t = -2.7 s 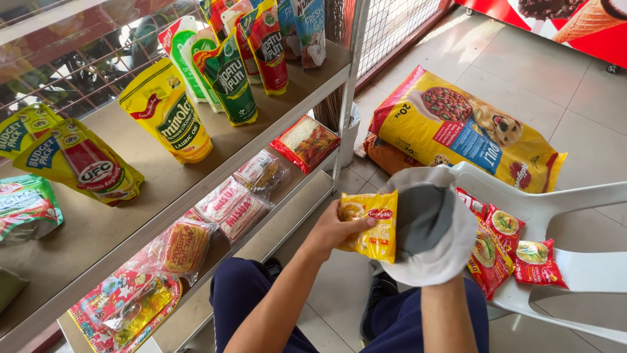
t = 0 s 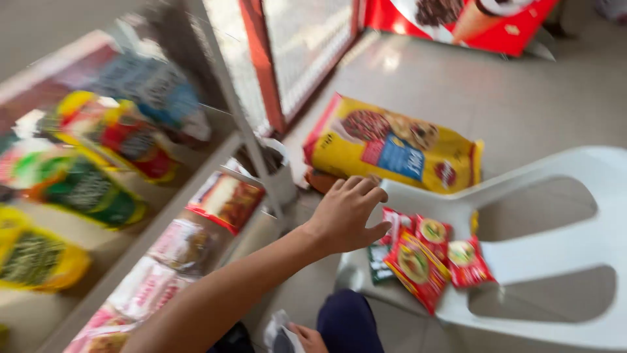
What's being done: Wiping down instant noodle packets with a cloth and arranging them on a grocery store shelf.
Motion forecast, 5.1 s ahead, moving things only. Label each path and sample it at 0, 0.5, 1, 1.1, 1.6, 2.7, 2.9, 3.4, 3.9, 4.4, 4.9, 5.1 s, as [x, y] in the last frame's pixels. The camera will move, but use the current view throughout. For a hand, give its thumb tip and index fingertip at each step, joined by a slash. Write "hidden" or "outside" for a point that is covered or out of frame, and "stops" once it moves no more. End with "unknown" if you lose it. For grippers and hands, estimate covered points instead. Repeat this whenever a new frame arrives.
grey and white cloth: [282, 335] [287, 332] [292, 328] [293, 328] [328, 281] [230, 281] [187, 295] [191, 292] [175, 295] [180, 284] [180, 284] [168, 315]
large red Kasalo Pack noodle packet: [417, 270] [415, 246] [431, 223] [427, 203] [299, 214] [186, 281] [212, 271] [212, 288] [199, 289] [218, 284] [232, 274] [211, 256]
left hand: [387, 225]/[383, 197] [399, 256]/[419, 232] [414, 224]/[424, 212] [409, 212]/[421, 199] [278, 244]/[287, 239] [131, 285]/[171, 254] [184, 275]/[205, 253] [182, 281]/[206, 253] [171, 283]/[197, 252] [183, 274]/[202, 240] [188, 264]/[206, 237] [175, 269]/[200, 244]

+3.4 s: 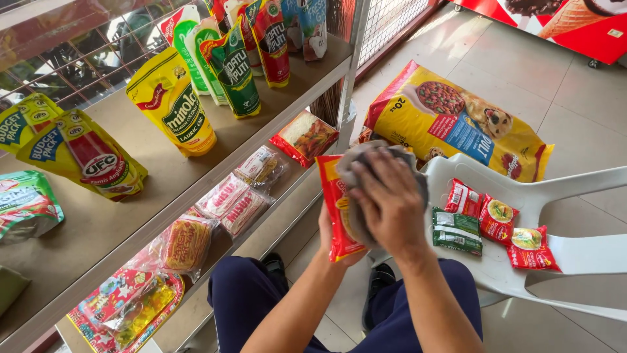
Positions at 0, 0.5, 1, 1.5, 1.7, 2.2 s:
grey and white cloth: [377, 188] [365, 186] [370, 178] [370, 178] [355, 201] [402, 187]
large red Kasalo Pack noodle packet: [348, 204] [344, 199] [361, 200] [375, 195] [357, 175] [380, 205]
left hand: [328, 189]/[356, 170] [327, 185]/[355, 165] [336, 181]/[361, 156] [338, 175]/[366, 154] [325, 176]/[355, 160] [359, 187]/[375, 167]
right hand: [356, 190]/[358, 163] [356, 186]/[358, 158] [358, 176]/[361, 145] [360, 178]/[363, 146] [336, 228]/[329, 195] [391, 202]/[385, 183]

